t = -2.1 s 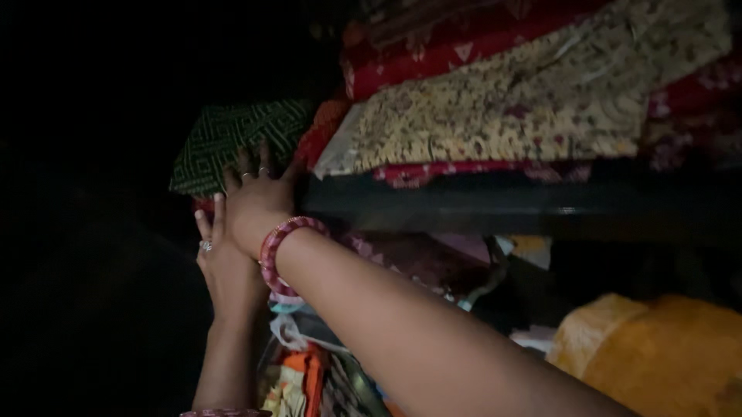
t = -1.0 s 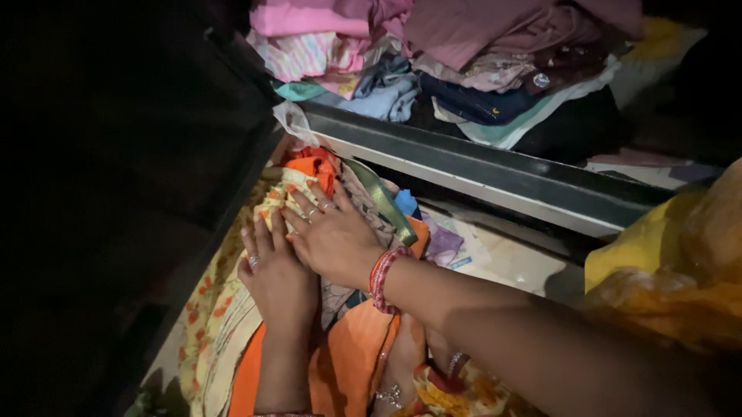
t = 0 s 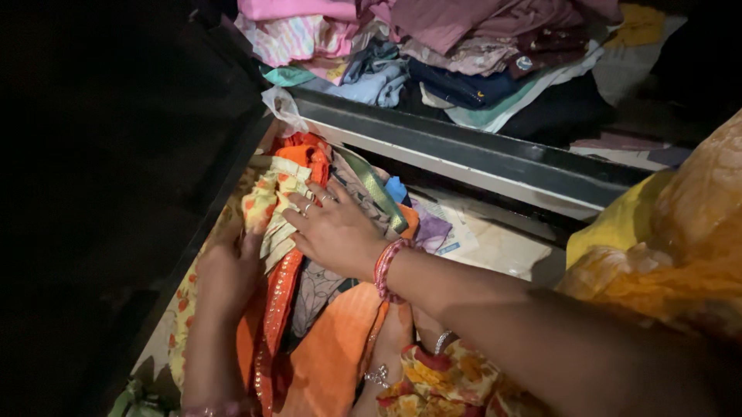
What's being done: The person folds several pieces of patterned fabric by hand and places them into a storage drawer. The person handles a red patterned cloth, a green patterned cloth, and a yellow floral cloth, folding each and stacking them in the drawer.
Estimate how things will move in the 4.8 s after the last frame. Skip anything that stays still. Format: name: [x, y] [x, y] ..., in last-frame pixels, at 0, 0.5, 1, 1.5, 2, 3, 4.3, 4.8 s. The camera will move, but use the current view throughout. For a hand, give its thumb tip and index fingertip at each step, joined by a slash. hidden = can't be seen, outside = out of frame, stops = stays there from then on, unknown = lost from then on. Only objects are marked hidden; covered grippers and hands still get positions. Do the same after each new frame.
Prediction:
yellow floral cloth: [238, 232] [229, 259] [215, 276] [225, 270] [194, 286] hidden [313, 285] [326, 295]
left hand: [262, 225]/[246, 227] [246, 215]/[239, 209] [287, 240]/[277, 214] [235, 293]/[214, 264] [187, 324]/[171, 305] unknown
right hand: [296, 240]/[290, 215] [297, 240]/[288, 213] [297, 237]/[253, 196] [278, 226]/[272, 223] [225, 219]/[230, 188] unknown

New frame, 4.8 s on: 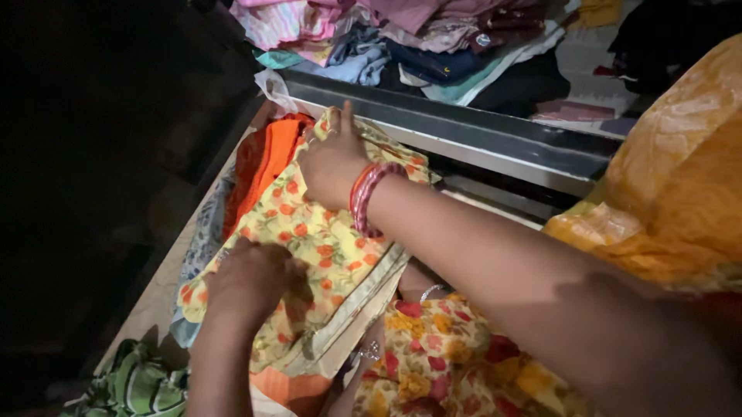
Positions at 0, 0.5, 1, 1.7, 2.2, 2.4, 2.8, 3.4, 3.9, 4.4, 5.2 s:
yellow floral cloth: [313, 249] [313, 254] [311, 254] [296, 233] [295, 238] [296, 234] [293, 230] [295, 236] [296, 234] [298, 239] [308, 225]
left hand: [304, 270]/[292, 270] [294, 262]/[244, 196] [269, 236]/[258, 225] [231, 224]/[224, 218] [276, 212]/[262, 195] [272, 222]/[252, 206] [254, 244]/[230, 235] [223, 271]/[208, 268] [223, 266]/[205, 265] [270, 224]/[253, 208] [278, 212]/[260, 195]
right hand: [305, 200]/[301, 152] [308, 186]/[300, 168] [325, 175]/[322, 159] [289, 160]/[267, 136] [277, 212]/[264, 188] [277, 211]/[264, 188] [293, 199]/[288, 156] [290, 191]/[309, 128] [291, 178]/[302, 142] [274, 229]/[263, 202] [273, 202]/[264, 179]

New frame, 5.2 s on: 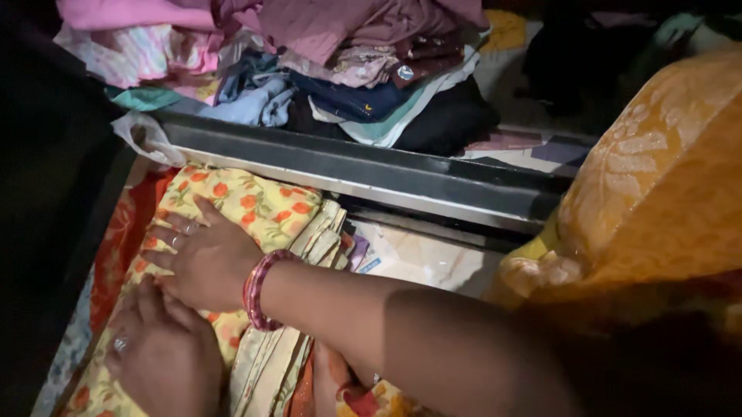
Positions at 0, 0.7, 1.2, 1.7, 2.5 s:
yellow floral cloth: [220, 301] [192, 307] [189, 317] [202, 315] [204, 307]
left hand: [173, 297]/[144, 277] [239, 357]/[197, 320] [182, 403]/[139, 364] [273, 410]/[239, 354] [226, 372]/[211, 333]
right hand: [164, 286]/[147, 254] [227, 345]/[163, 314] [264, 270]/[183, 288] [280, 250]/[215, 270] [288, 354]/[200, 332]

